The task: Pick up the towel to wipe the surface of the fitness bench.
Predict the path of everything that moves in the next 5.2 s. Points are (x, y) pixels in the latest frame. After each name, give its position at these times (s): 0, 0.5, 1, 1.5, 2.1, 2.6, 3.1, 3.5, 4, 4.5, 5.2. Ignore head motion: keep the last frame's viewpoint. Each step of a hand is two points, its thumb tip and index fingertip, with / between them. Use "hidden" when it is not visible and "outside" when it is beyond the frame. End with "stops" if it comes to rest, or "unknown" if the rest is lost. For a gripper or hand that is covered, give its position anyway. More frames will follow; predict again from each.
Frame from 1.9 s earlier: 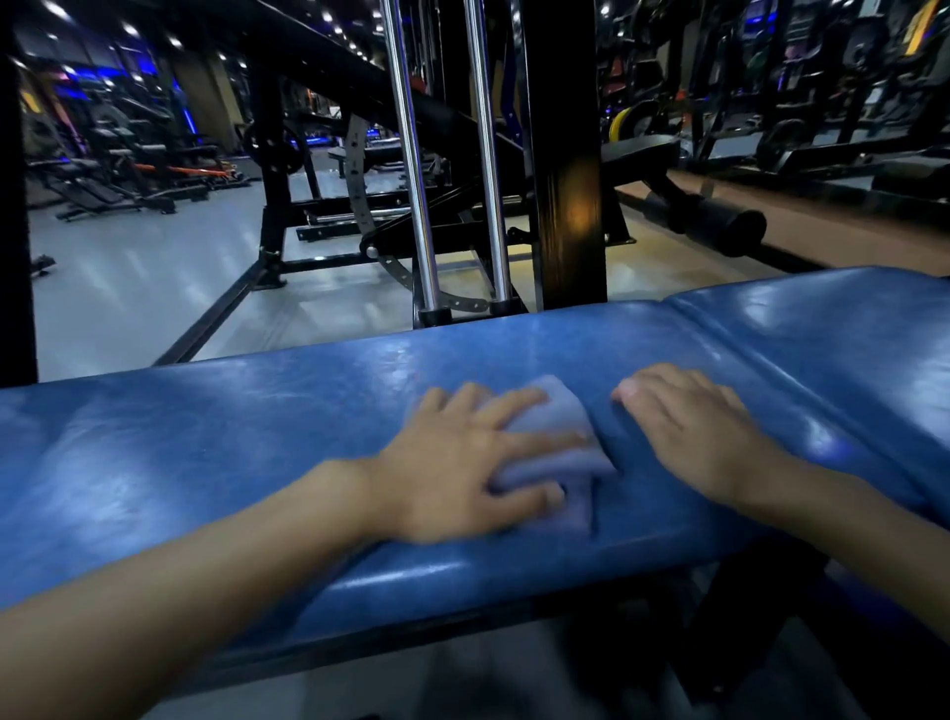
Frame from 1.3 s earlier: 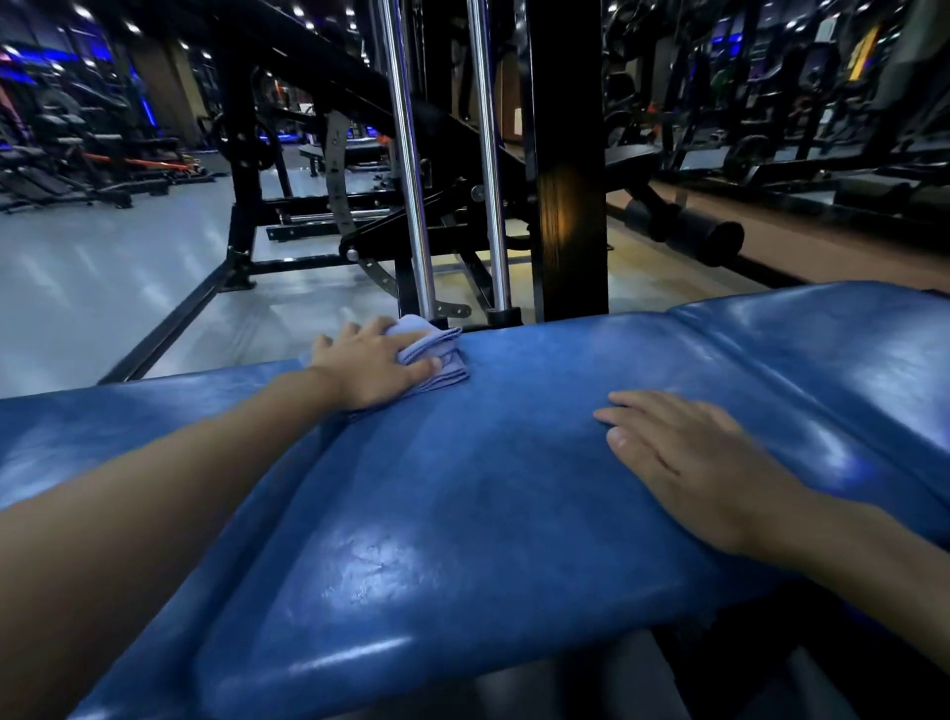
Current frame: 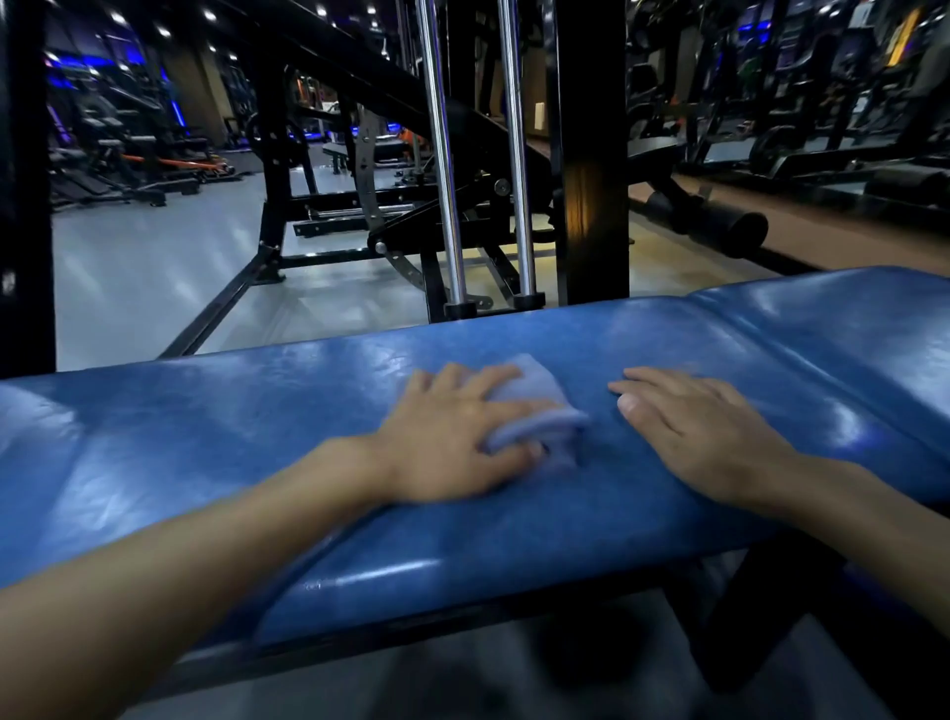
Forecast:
light blue towel: (527, 416) (480, 372) (491, 407) (432, 360) (477, 484) (377, 348) (458, 502) (411, 396) (374, 407) (367, 386) (369, 506)
left hand: (536, 449)/(555, 401) (487, 392)/(484, 345) (496, 441)/(524, 397) (431, 378)/(441, 344) (472, 527)/(521, 461) (378, 355)/(381, 326) (450, 553)/(503, 481) (405, 416)/(431, 374) (370, 441)/(414, 397) (360, 412)/(391, 367) (357, 553)/(413, 479)
right hand: (624, 393)/(604, 384) (606, 403)/(575, 385) (604, 398)/(574, 390) (557, 422)/(534, 398) (546, 414)/(539, 398) (517, 427)/(511, 397) (527, 410)/(514, 407) (480, 457)/(480, 414) (489, 435)/(492, 400) (471, 447)/(481, 400) (475, 439)/(474, 398)

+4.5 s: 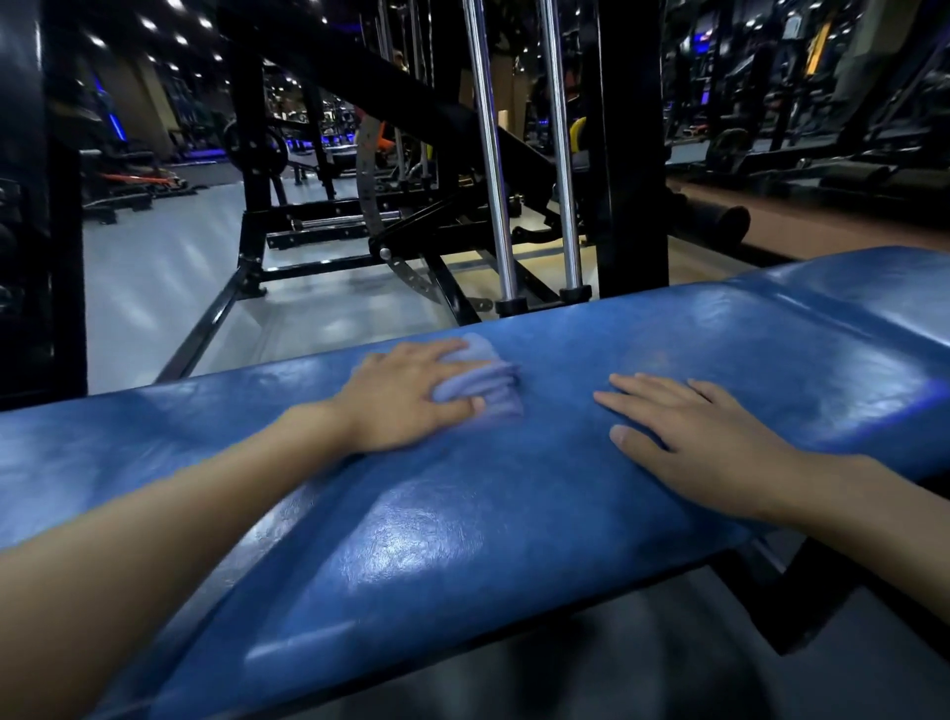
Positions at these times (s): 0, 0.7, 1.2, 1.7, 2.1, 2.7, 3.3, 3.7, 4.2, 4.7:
light blue towel: (475, 380) (547, 490) (384, 354) (505, 483) (346, 353) (437, 493) (345, 402) (401, 474) (302, 383) (339, 450)
left hand: (483, 404)/(487, 361) (553, 535)/(582, 460) (398, 363)/(390, 331) (506, 525)/(534, 444) (355, 356)/(346, 327) (433, 532)/(471, 458) (349, 432)/(375, 385) (393, 511)/(425, 441) (305, 403)/(320, 363) (334, 484)/(368, 419)
right hand: (624, 425)/(591, 386) (610, 420)/(589, 383) (590, 459)/(552, 407) (571, 439)/(550, 399) (537, 463)/(513, 412) (516, 448)/(504, 411) (514, 451)/(500, 409) (481, 454)/(471, 405) (460, 480)/(455, 424) (404, 468)/(408, 435)

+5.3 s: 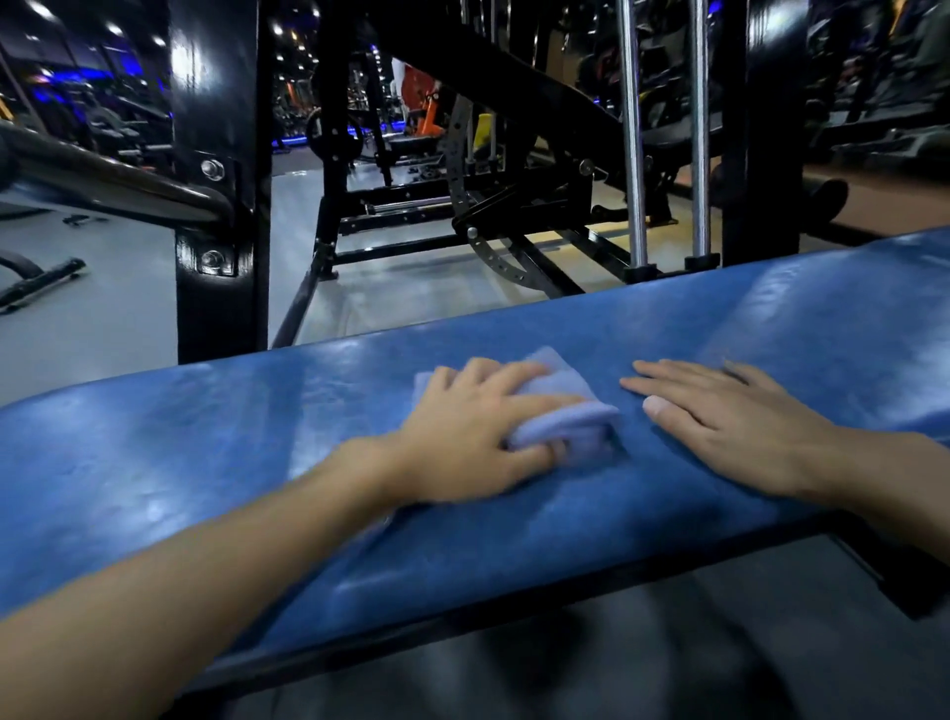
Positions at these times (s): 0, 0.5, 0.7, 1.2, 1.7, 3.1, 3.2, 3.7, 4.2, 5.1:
light blue towel: (554, 411) (440, 342) (428, 338) (524, 466) (380, 339) (434, 495) (429, 483) (291, 351) (375, 477) (329, 507)
left hand: (557, 447)/(583, 395) (447, 357)/(438, 317) (447, 354)/(437, 320) (525, 500)/(546, 429) (391, 352)/(383, 324) (442, 557)/(480, 470) (427, 523)/(460, 439) (307, 368)/(308, 337) (364, 519)/(404, 438) (315, 558)/(366, 468)
right hand: (651, 399)/(616, 378) (622, 403)/(587, 379) (619, 403)/(587, 380) (600, 396)/(572, 378) (587, 411)/(559, 386) (523, 433)/(513, 396) (510, 420)/(495, 387) (481, 446)/(472, 405) (434, 431)/(439, 393) (425, 424)/(407, 397)

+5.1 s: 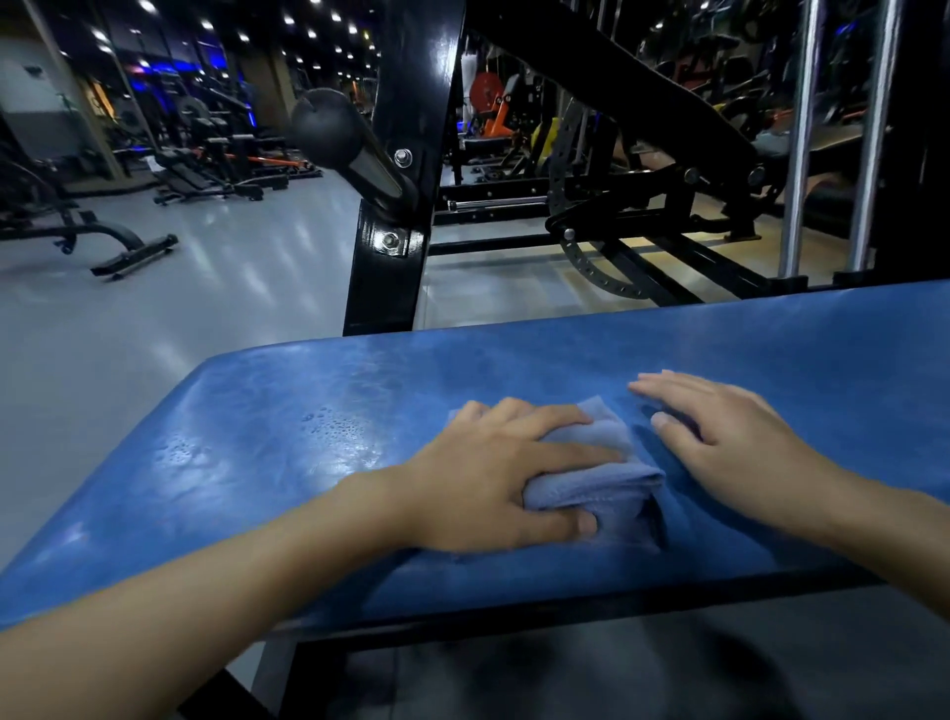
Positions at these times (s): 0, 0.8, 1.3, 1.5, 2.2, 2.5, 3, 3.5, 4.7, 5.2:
light blue towel: (586, 475) (540, 437) (398, 338) (400, 344) (382, 349) (383, 364) (415, 421) (358, 375) (346, 523) (254, 390)
left hand: (588, 519)/(613, 443) (543, 479)/(569, 424) (409, 357)/(406, 325) (415, 364)/(410, 333) (387, 367)/(380, 332) (390, 386)/(402, 353) (412, 446)/(429, 384) (361, 398)/(380, 362) (331, 556)/(385, 483) (261, 406)/(274, 365)
right hand: (655, 408)/(624, 382) (614, 432)/(590, 408) (563, 444)/(543, 405) (564, 445)/(542, 408) (528, 460)/(513, 416) (526, 461)/(515, 416) (481, 449)/(477, 409) (484, 449)/(473, 424) (418, 414)/(425, 422) (396, 459)/(395, 432)

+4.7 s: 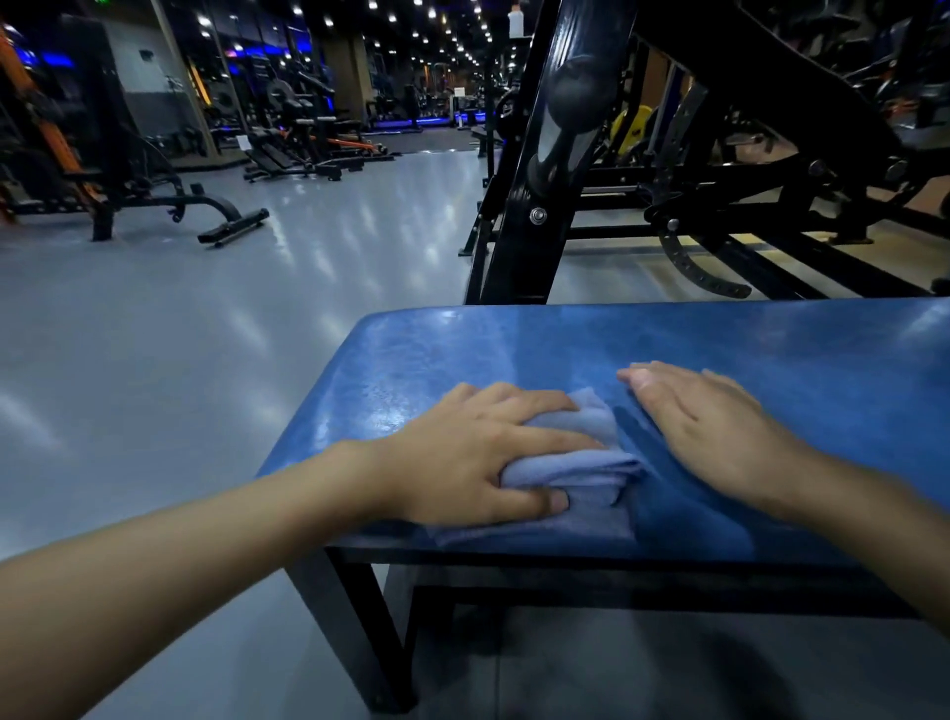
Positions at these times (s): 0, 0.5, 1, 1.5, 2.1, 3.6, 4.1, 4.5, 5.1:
light blue towel: (564, 465) (433, 344) (408, 392) (339, 478) (377, 501) (626, 505) (761, 510) (939, 514) outside
left hand: (559, 491)/(594, 433) (444, 358)/(445, 323) (415, 401)/(427, 359) (337, 505)/(369, 432) (364, 545)/(413, 498) (475, 501)/(479, 439) (580, 509)/(570, 435) (670, 530)/(651, 449) (847, 528)/(822, 430)
right hand: (636, 371)/(610, 385) (603, 413)/(580, 391) (555, 434)/(537, 398) (560, 441)/(539, 404) (619, 440)/(592, 403) (532, 505)/(566, 459) (658, 502)/(692, 460) (832, 496)/(881, 456) (927, 498)/outside

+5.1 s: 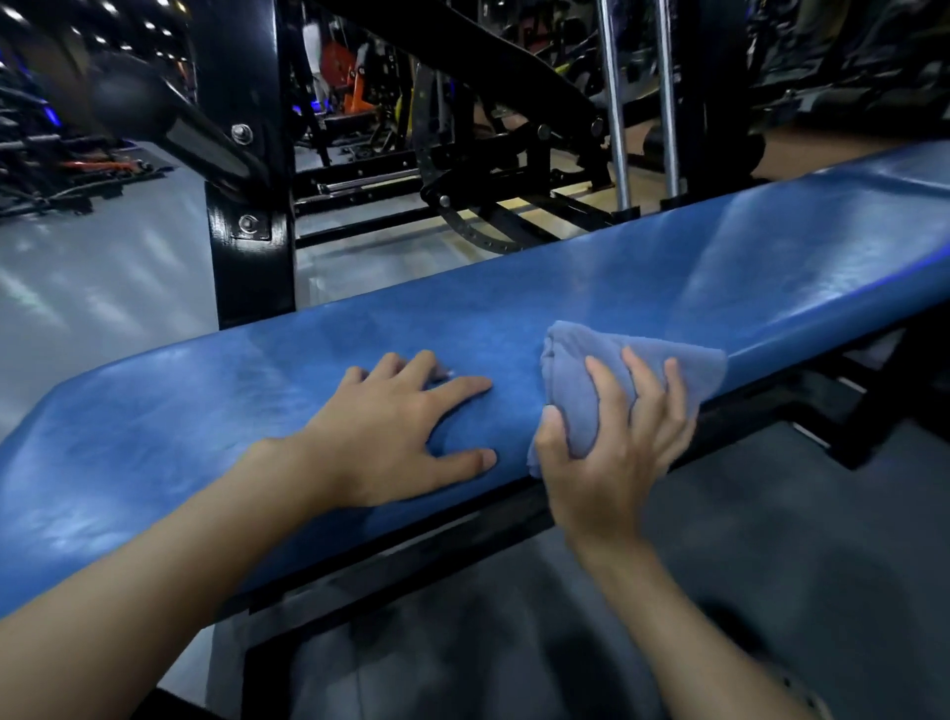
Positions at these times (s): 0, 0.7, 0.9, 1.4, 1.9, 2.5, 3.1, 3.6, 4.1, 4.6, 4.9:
light blue towel: (623, 389) (647, 379) (641, 382) (707, 363) (777, 333) (824, 313) (908, 282) outside outside outside (827, 149)
left hand: (492, 454)/(488, 372) (535, 437)/(515, 365) (544, 435)/(522, 360) (630, 404)/(611, 337) (691, 377)/(658, 330) (749, 345)/(692, 313) (853, 316)/(799, 275) (916, 295)/(864, 259) (937, 295)/(874, 263) (924, 279)/(863, 267) (783, 213)/(757, 200)
right hand: (559, 403)/(591, 363) (581, 391)/(609, 361) (590, 397)/(608, 358) (649, 377)/(678, 340) (721, 348)/(746, 316) (758, 330)/(779, 296) (855, 301)/(864, 270) (923, 273)/(926, 248) outside outside (838, 146)/(832, 158)

